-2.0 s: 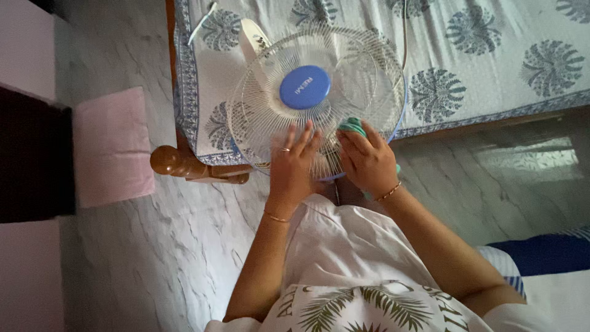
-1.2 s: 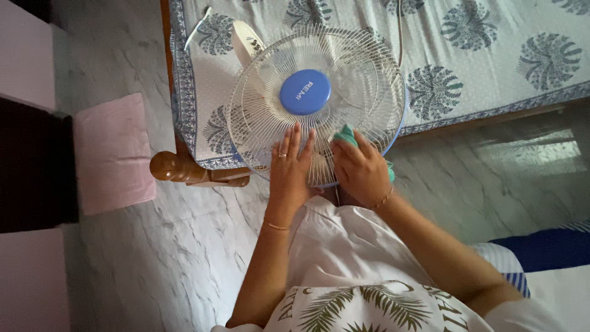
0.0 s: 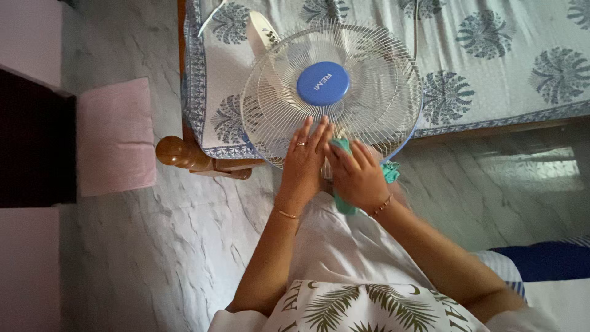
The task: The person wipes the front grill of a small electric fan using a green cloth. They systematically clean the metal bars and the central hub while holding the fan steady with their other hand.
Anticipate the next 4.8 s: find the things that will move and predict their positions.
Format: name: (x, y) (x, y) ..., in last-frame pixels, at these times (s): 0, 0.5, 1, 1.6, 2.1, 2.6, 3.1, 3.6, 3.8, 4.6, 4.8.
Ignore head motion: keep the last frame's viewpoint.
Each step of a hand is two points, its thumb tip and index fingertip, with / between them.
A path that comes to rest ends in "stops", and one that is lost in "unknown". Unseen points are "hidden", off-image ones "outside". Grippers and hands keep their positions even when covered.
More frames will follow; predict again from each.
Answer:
green cloth: (355, 175) (345, 171) (357, 170) (288, 173) (307, 169) (308, 187) (313, 184) (341, 173) (338, 179) (395, 145) (393, 162)
white table fan with blue hub: (323, 84) (316, 83) (320, 82) (321, 81) (322, 82) (324, 82) (326, 86) (330, 93) (327, 94) (340, 94) (343, 99)
left hand: (326, 153)/(333, 120) (363, 182)/(333, 126) (361, 176)/(353, 142) (283, 160)/(271, 136) (331, 178)/(326, 161) (334, 152)/(327, 139) (328, 185)/(327, 178) (325, 156)/(328, 127) (315, 155)/(295, 135) (326, 161)/(294, 142) (326, 165)/(294, 148)
right hand: (336, 171)/(328, 147) (343, 131)/(334, 106) (345, 118)/(340, 101) (347, 118)/(343, 102) (348, 119)/(344, 104) (349, 117)/(346, 103) (355, 125)/(352, 109) (338, 157)/(339, 132) (338, 152)/(341, 135) (355, 136)/(353, 106) (319, 155)/(314, 145)

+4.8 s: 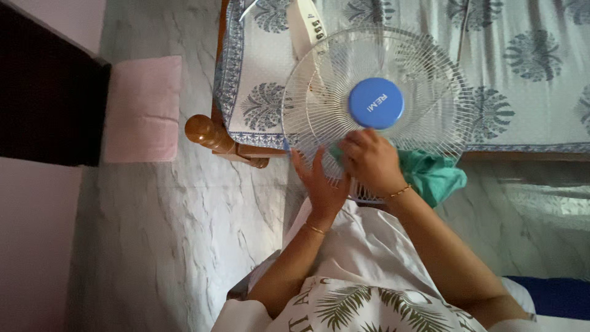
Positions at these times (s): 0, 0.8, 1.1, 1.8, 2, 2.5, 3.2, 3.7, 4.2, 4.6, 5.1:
green cloth: (419, 171) (422, 187) (428, 188) (422, 206) (421, 206) (421, 206) (408, 192) (409, 176) (400, 186) (405, 175) (406, 163)
white table fan with blue hub: (375, 102) (387, 115) (385, 114) (384, 119) (383, 119) (385, 118) (389, 121) (392, 114) (383, 121) stops
left hand: (349, 166)/(319, 146) (357, 185)/(331, 158) (349, 186)/(341, 161) (341, 185)/(344, 162) (344, 185)/(346, 164) (350, 190)/(330, 165) (360, 195)/(334, 169) (362, 190)/(334, 171) (340, 176)/(317, 158) (341, 180)/(327, 158) (351, 180)/(335, 157)
right hand: (344, 156)/(340, 145) (360, 171)/(357, 155) (370, 162)/(365, 150) (361, 189)/(357, 173) (359, 187)/(355, 177) (362, 191)/(356, 181) (339, 178)/(332, 165) (341, 150)/(336, 135) (349, 156)/(346, 142) (353, 136)/(348, 126) (340, 143)/(330, 129)

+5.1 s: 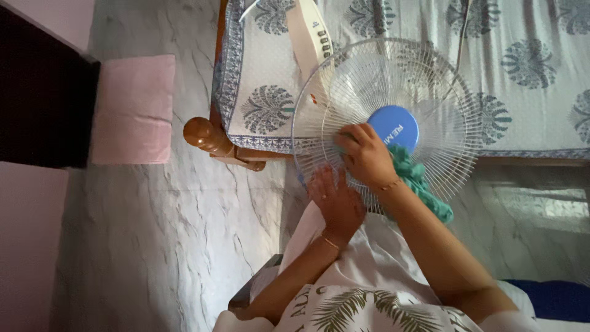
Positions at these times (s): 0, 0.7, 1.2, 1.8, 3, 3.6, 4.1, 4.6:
green cloth: (410, 175) (420, 175) (407, 167) (405, 160) (398, 150) (393, 150) (385, 146) (393, 157)
white table fan with blue hub: (391, 132) (392, 133) (388, 131) (387, 129) (384, 132) (384, 138) (381, 137) (377, 138)
left hand: (354, 189)/(339, 166) (380, 197)/(347, 166) (380, 201)/(349, 164) (383, 204)/(347, 163) (374, 200)/(344, 164) (377, 202)/(346, 166) (376, 197)/(347, 160) (367, 184)/(348, 161)
right hand: (345, 153)/(335, 139) (358, 148)/(345, 136) (346, 139)/(331, 130) (335, 135)/(326, 120) (333, 121)/(325, 108) (329, 117)/(320, 107) (324, 115)/(315, 105) (346, 125)/(338, 113)

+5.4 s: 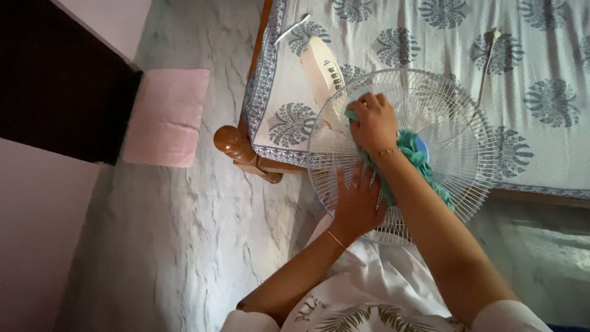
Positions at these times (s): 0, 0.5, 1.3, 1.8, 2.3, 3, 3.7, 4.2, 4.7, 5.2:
green cloth: (410, 159) (418, 168) (411, 153) (416, 165) (419, 165) (424, 170) (431, 168) (422, 159) (412, 148) (420, 164)
white table fan with blue hub: (403, 155) (400, 156) (395, 158) (394, 159) (394, 158) (396, 165) stops
left hand: (384, 201)/(376, 174) (384, 199)/(374, 174) (383, 200)/(374, 174) (383, 198)/(373, 173) (380, 199)/(373, 173) (387, 182)/(366, 155) (396, 187)/(369, 150) stops
right hand: (357, 116)/(350, 109) (372, 131)/(367, 120) (368, 114)/(362, 103) (380, 121)/(373, 113) (384, 127)/(379, 118) (391, 131)/(386, 123) (393, 129)/(389, 122) (391, 114)/(388, 108) (400, 98)/(395, 92) (399, 131)/(394, 122)

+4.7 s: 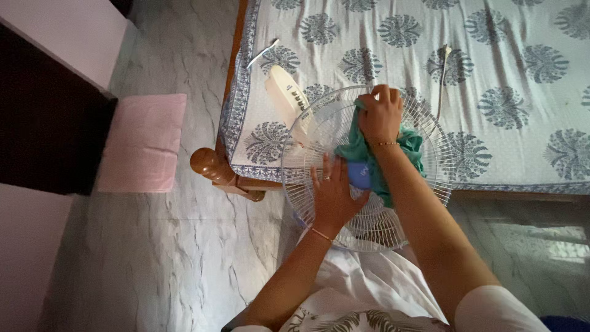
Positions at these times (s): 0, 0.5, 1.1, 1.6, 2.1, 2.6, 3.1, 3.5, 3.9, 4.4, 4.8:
green cloth: (383, 152) (391, 166) (399, 174) (388, 167) (387, 154) (391, 178) (394, 174) (397, 159) (402, 176) (427, 167) (438, 179)
right hand: (367, 107)/(361, 101) (368, 137)/(363, 130) (373, 147)/(367, 135) (380, 138)/(377, 123) (394, 112)/(387, 102) (386, 148)/(378, 135) (389, 149)/(391, 126) (414, 128)/(412, 113) (384, 157)/(380, 138) (395, 134)/(407, 120) (379, 166)/(382, 145)

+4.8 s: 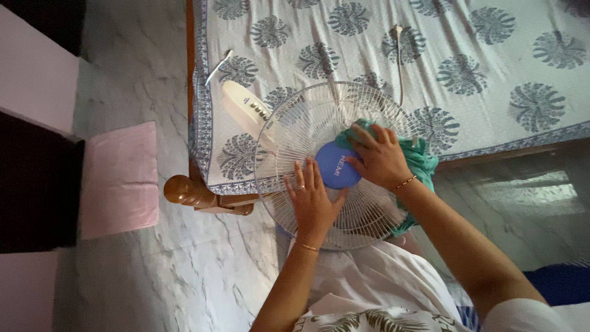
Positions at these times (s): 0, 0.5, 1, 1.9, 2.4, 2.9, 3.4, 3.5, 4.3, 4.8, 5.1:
green cloth: (407, 161) (409, 156) (416, 164) (414, 166) (410, 166) (421, 170) (416, 180) (424, 179) (412, 163) (416, 189) (411, 170)
right hand: (350, 160)/(349, 139) (381, 121)/(370, 111) (379, 128)/(371, 122) (386, 134)/(379, 123) (398, 130)/(397, 121) (390, 146)/(379, 140) (363, 168)/(357, 149) (378, 157)/(367, 148) (398, 168)/(391, 155) (364, 182)/(368, 162) (384, 193)/(398, 166)

